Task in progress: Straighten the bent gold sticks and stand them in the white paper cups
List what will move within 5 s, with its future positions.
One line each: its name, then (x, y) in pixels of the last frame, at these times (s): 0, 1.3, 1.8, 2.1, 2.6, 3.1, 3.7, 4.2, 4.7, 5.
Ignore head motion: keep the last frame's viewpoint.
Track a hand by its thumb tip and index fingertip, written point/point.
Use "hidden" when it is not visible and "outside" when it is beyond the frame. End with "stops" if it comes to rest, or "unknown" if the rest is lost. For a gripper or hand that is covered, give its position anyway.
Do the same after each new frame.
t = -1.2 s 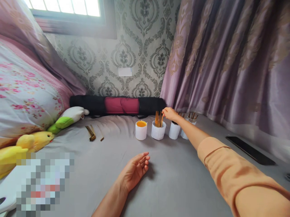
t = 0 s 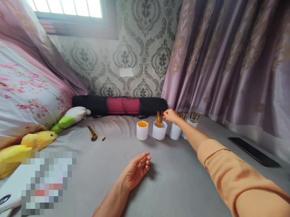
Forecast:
right hand: (164, 114)/(163, 117) (166, 128)/(164, 132) (149, 139)/(147, 144) (150, 140)/(147, 147) stops

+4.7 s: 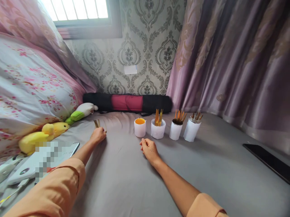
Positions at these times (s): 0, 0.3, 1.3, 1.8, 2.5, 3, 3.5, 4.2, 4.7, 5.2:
gold stick: hidden hidden (105, 126) (106, 126) (109, 126) (111, 128) (112, 130) (119, 135) (122, 135) (124, 133)
left hand: (105, 131)/(105, 132) (106, 131)/(105, 133) (105, 134)/(106, 133) (106, 133)/(108, 132) (112, 131)/(114, 129) (115, 134)/(116, 131) (118, 136)/(118, 132) (128, 144)/(128, 140) (131, 149)/(132, 144) (130, 150)/(133, 146)

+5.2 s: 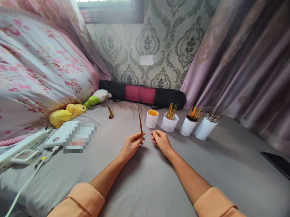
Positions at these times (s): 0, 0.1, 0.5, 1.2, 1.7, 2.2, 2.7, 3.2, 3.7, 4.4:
gold stick: (140, 121) (140, 120) (142, 119) (149, 123) (153, 127) (154, 128) (155, 129) stops
left hand: (144, 137)/(147, 134) (143, 137)/(146, 134) (143, 138)/(146, 135) (142, 139)/(146, 137) (140, 140)/(146, 138) (140, 141)/(145, 139) (141, 141)/(145, 140) (142, 141)/(146, 140) (143, 141)/(146, 139) (145, 142)/(148, 140)

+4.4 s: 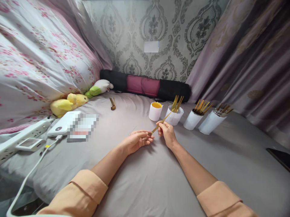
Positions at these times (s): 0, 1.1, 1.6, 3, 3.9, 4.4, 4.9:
gold stick: (161, 122) (161, 124) (162, 123) (174, 118) (193, 105) (196, 95) (187, 103)
left hand: (149, 135)/(152, 133) (152, 140)/(154, 135) (152, 140)/(154, 136) (149, 134)/(151, 132) (148, 132)/(150, 131) stops
right hand: (160, 124)/(157, 125) (166, 114)/(164, 117) (173, 107)/(170, 110) (191, 104)/(188, 105) (214, 93)/(212, 94) (217, 78)/(211, 82) (196, 90)/(194, 92)

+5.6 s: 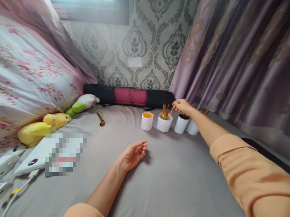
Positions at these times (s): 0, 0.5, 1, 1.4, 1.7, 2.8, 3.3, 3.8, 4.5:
left hand: (144, 144)/(146, 141) (144, 143)/(146, 142) (144, 143)/(145, 142) (144, 143)/(146, 142) (144, 143)/(146, 142) (143, 143)/(145, 142) (143, 142)/(144, 142) (143, 142)/(144, 142) (139, 139)/(140, 138)
right hand: (173, 104)/(173, 106) (171, 105)/(171, 107) (170, 106)/(170, 108) (172, 106)/(171, 107) (175, 105)/(173, 105) (168, 111)/(166, 114) (153, 127)/(151, 132) (147, 130)/(145, 135) (147, 131)/(145, 136)

